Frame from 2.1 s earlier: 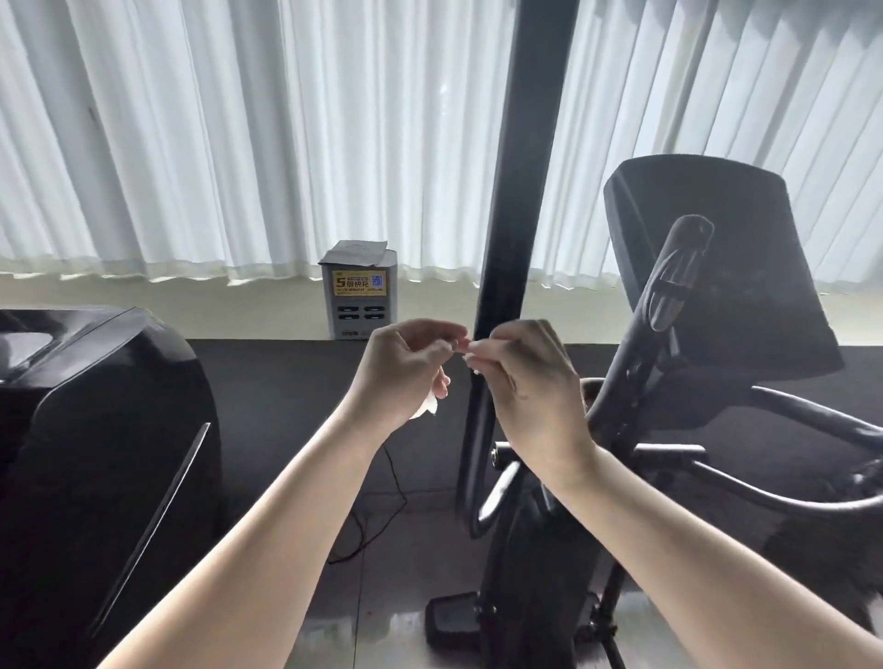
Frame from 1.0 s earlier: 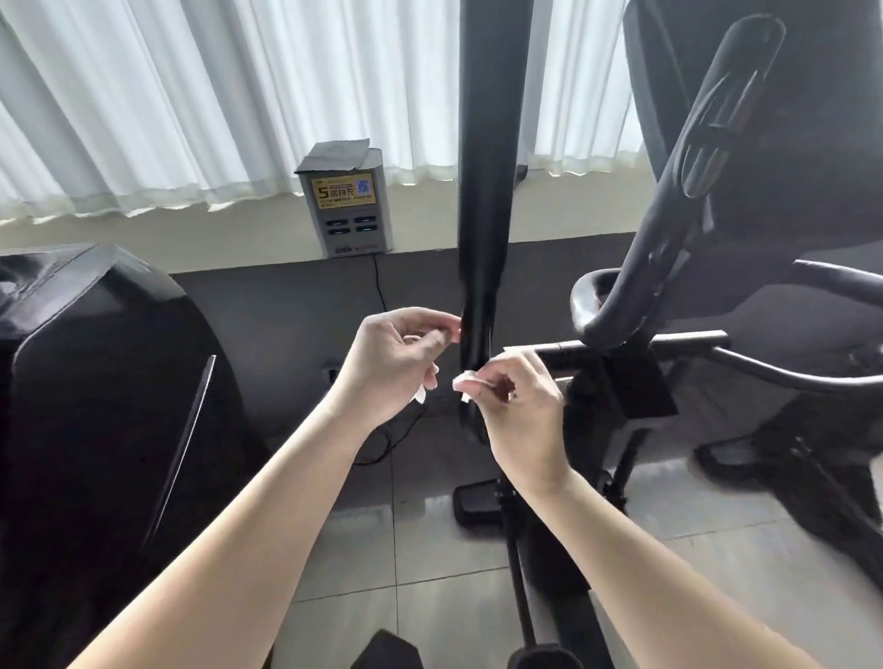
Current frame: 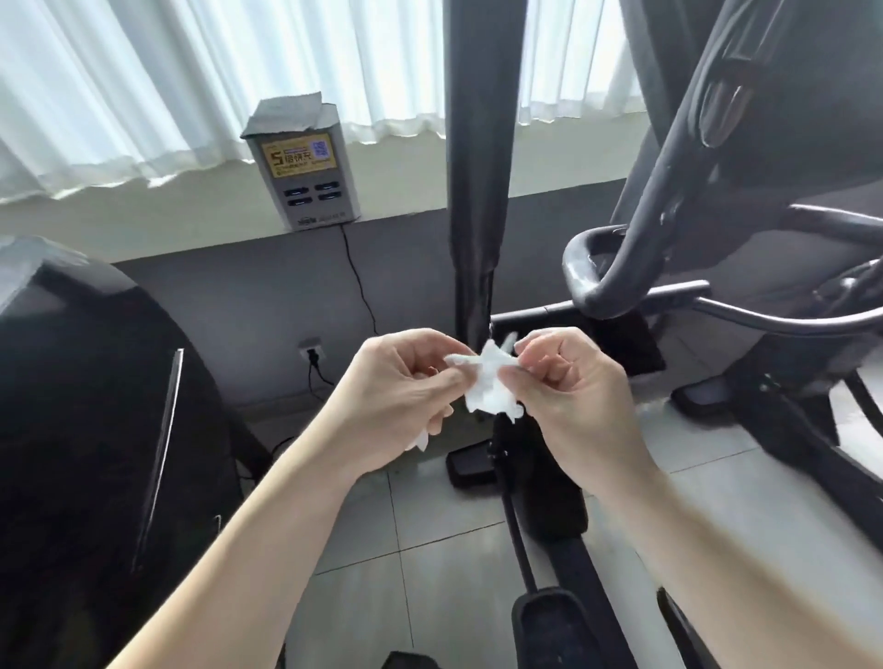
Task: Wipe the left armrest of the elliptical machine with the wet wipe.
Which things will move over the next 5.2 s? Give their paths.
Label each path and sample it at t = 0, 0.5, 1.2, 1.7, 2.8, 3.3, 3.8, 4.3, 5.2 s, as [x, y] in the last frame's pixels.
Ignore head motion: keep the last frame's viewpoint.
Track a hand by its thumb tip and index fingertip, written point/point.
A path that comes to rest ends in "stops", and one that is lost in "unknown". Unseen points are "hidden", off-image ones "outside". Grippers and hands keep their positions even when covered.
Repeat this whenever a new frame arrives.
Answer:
white wet wipe: [491, 379] [508, 385] [474, 363] [471, 403] [471, 414] [491, 380] [471, 407] [476, 417] [478, 417]
small white wipe wrapper: [421, 441] [436, 482] [424, 324] [430, 327] [423, 379] [444, 427] stops
left hand: [475, 360]/[476, 367] [493, 377]/[492, 381] [483, 223]/[473, 213] [478, 228]/[467, 221] [469, 356]/[464, 347] [469, 359]/[461, 350] [469, 370]/[460, 361] [471, 371]/[460, 366] [474, 371]/[464, 368]
right hand: [503, 370]/[520, 368] [523, 378]/[512, 368] [466, 359]/[460, 361] [464, 398]/[459, 401] [455, 426]/[468, 416] [496, 388]/[482, 353] [479, 446]/[470, 379] [490, 450]/[463, 399] [496, 437]/[476, 389]

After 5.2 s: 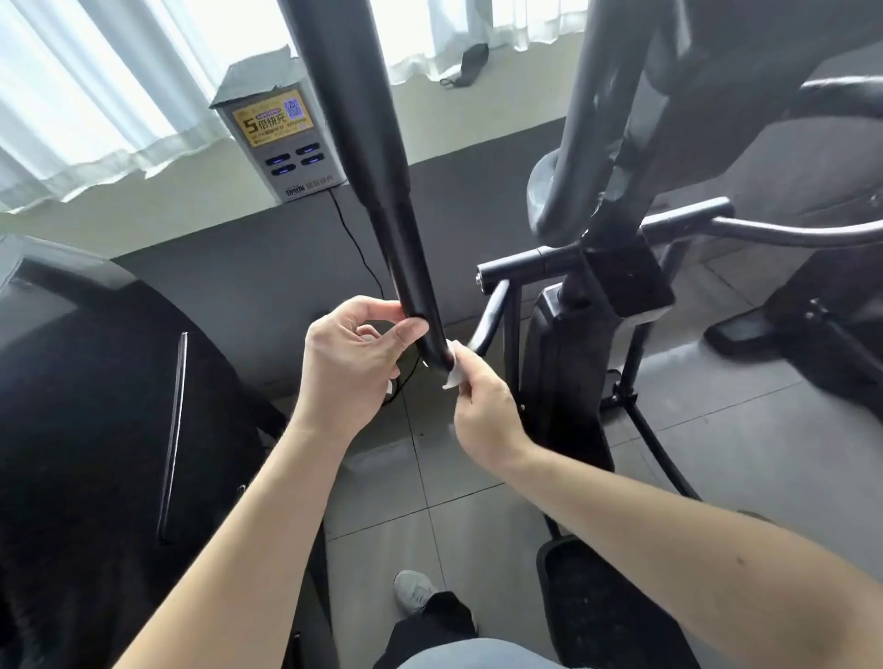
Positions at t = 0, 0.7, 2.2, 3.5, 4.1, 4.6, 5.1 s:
white wet wipe: [454, 370] [462, 370] [405, 281] [406, 271] hidden hidden hidden
left hand: [423, 318]/[411, 316] [411, 322]/[406, 318] [401, 272]/[401, 272] [442, 265]/[440, 263] outside outside outside
right hand: [474, 390]/[450, 341] [483, 372]/[451, 355] [409, 287]/[404, 279] [399, 282]/[402, 259] unknown

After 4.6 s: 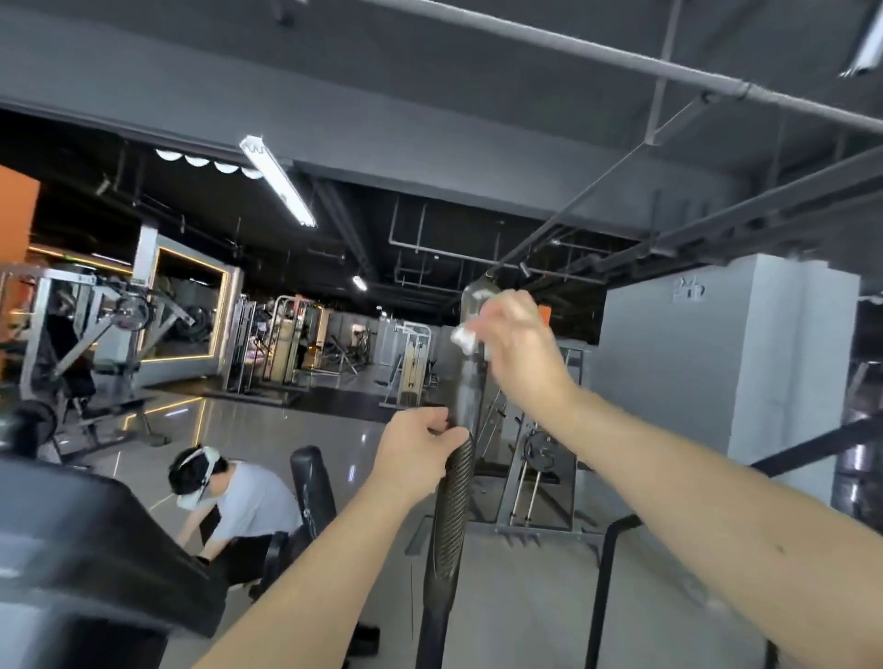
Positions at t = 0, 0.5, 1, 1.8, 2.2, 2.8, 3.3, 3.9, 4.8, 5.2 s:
white wet wipe: [465, 337] [475, 362] [480, 383] [447, 331] [447, 370] [447, 426] [466, 411] [444, 413] [440, 546] [442, 542]
small white wipe wrapper: hidden hidden hidden [411, 516] [407, 530] [405, 545] [404, 548] [397, 569] [390, 632] [388, 656]
left hand: [460, 427]/[453, 411] [461, 429]/[466, 428] [458, 431]/[461, 421] [438, 457]/[448, 450] [434, 467]/[441, 462] [429, 478]/[440, 472] [430, 483]/[438, 473] [427, 496]/[440, 486] [408, 562]/[429, 548] [407, 582]/[424, 569]
right hand: [499, 337]/[473, 333] [494, 355]/[475, 354] [494, 390]/[483, 388] [479, 338]/[474, 349] [471, 413]/[461, 437] [472, 440]/[450, 436] [482, 406]/[469, 408] [453, 411]/[447, 409] [458, 557]/[448, 555] [457, 540]/[452, 540]

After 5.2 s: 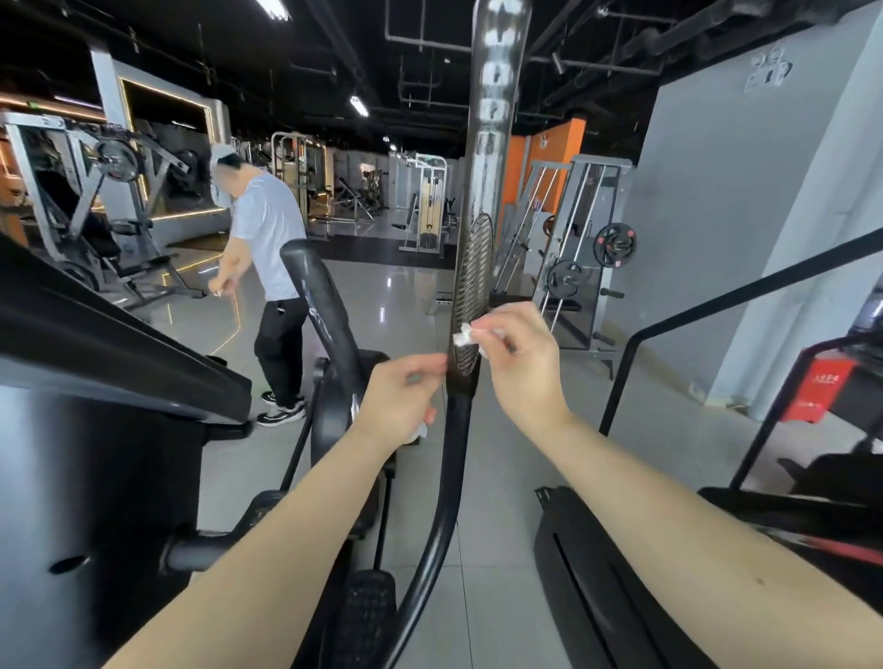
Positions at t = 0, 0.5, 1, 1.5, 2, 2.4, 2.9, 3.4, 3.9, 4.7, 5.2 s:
white wet wipe: [464, 335] [438, 328] [436, 382] [453, 422] [437, 472] [460, 446] [452, 429] [440, 414] [427, 434] [411, 555] [394, 592]
small white wipe wrapper: [418, 433] [414, 444] [411, 451] [417, 472] [418, 490] [419, 514] [414, 508] [420, 498] [419, 523] outside hidden
left hand: [431, 374]/[447, 363] [418, 389]/[438, 379] [415, 397]/[438, 385] [429, 424]/[450, 410] [434, 435]/[452, 428] [439, 460]/[446, 445] [440, 439]/[439, 450] [437, 430]/[439, 436] [421, 466]/[442, 444] [357, 653]/[362, 664] outside
right hand: [481, 333]/[474, 333] [455, 329]/[445, 329] [459, 389]/[448, 390] [457, 448]/[437, 447] [463, 464]/[442, 467] [476, 451]/[455, 448] [472, 436]/[454, 441] [496, 456]/[450, 431] [474, 464]/[437, 445] [449, 584]/[414, 537] [438, 627]/[402, 574]

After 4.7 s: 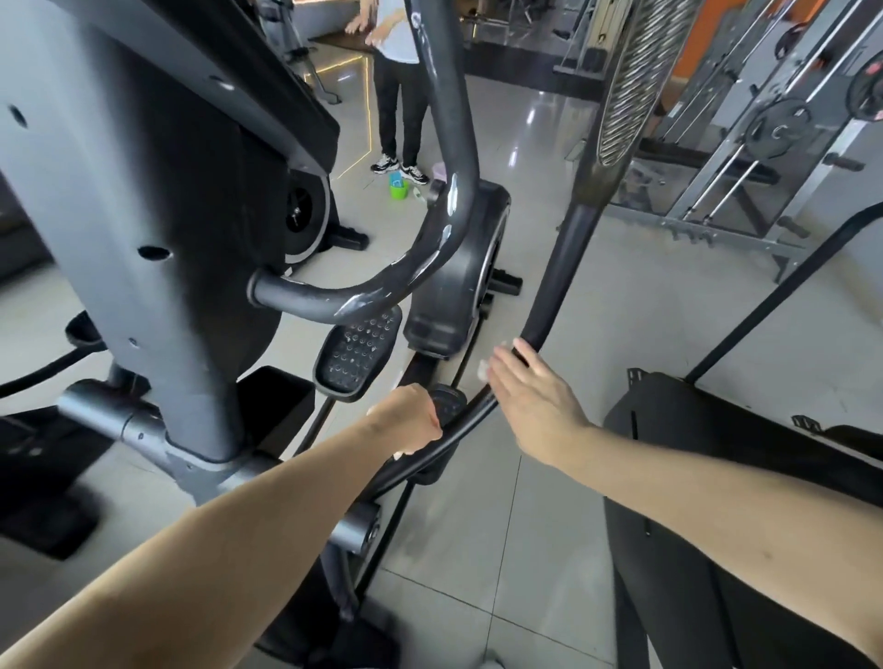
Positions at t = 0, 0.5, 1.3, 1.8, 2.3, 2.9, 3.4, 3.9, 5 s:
white wet wipe: [484, 370] [460, 395] [391, 441] [344, 472] [313, 501] [112, 535] outside outside outside
small white wipe wrapper: [400, 454] hidden hidden hidden hidden outside outside hidden hidden
left hand: [417, 429]/[420, 438] [395, 458]/[389, 460] [337, 473]/[333, 461] [315, 492]/[333, 473] [281, 477]/[280, 498] [92, 536]/[83, 554] outside outside outside
right hand: [515, 406]/[491, 355] [495, 437]/[472, 384] [368, 499]/[338, 495] [359, 488]/[337, 484] [341, 504]/[312, 489] [127, 540]/[131, 518] outside outside outside

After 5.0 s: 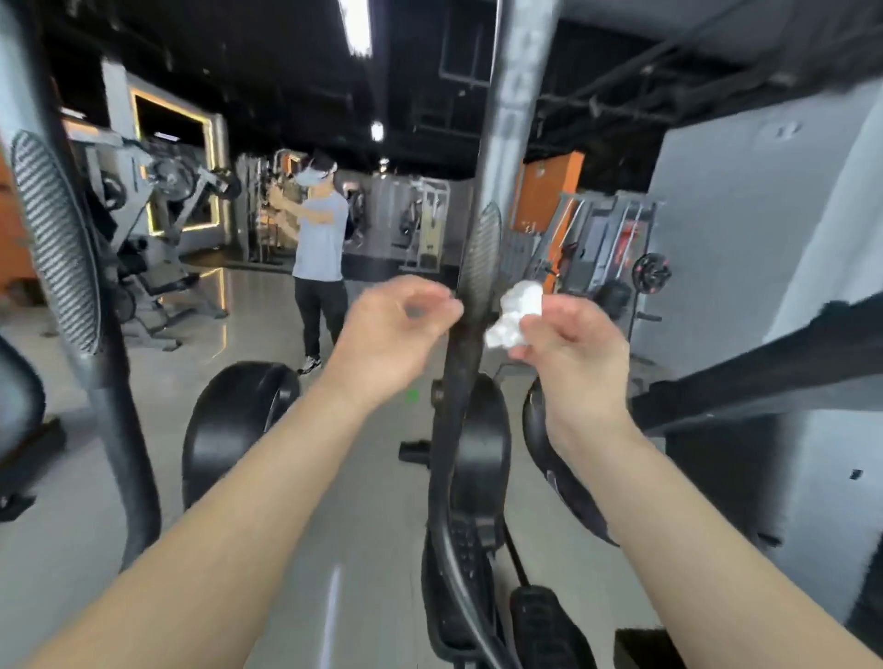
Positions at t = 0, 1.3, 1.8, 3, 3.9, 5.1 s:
white wet wipe: [513, 314] outside outside [527, 104] [490, 95] [549, 49]
small white wipe wrapper: hidden [421, 271] [422, 283] [426, 291] [423, 289] [419, 294]
left hand: [458, 301]/[456, 294] [481, 189]/[486, 196] [470, 203]/[483, 193] [470, 211]/[478, 202] [467, 209]/[480, 206] [462, 219]/[472, 217]
right hand: [524, 325]/[527, 313] outside [537, 10]/outside [535, 113]/[528, 110] [496, 101]/[494, 91] [555, 46]/[544, 47]

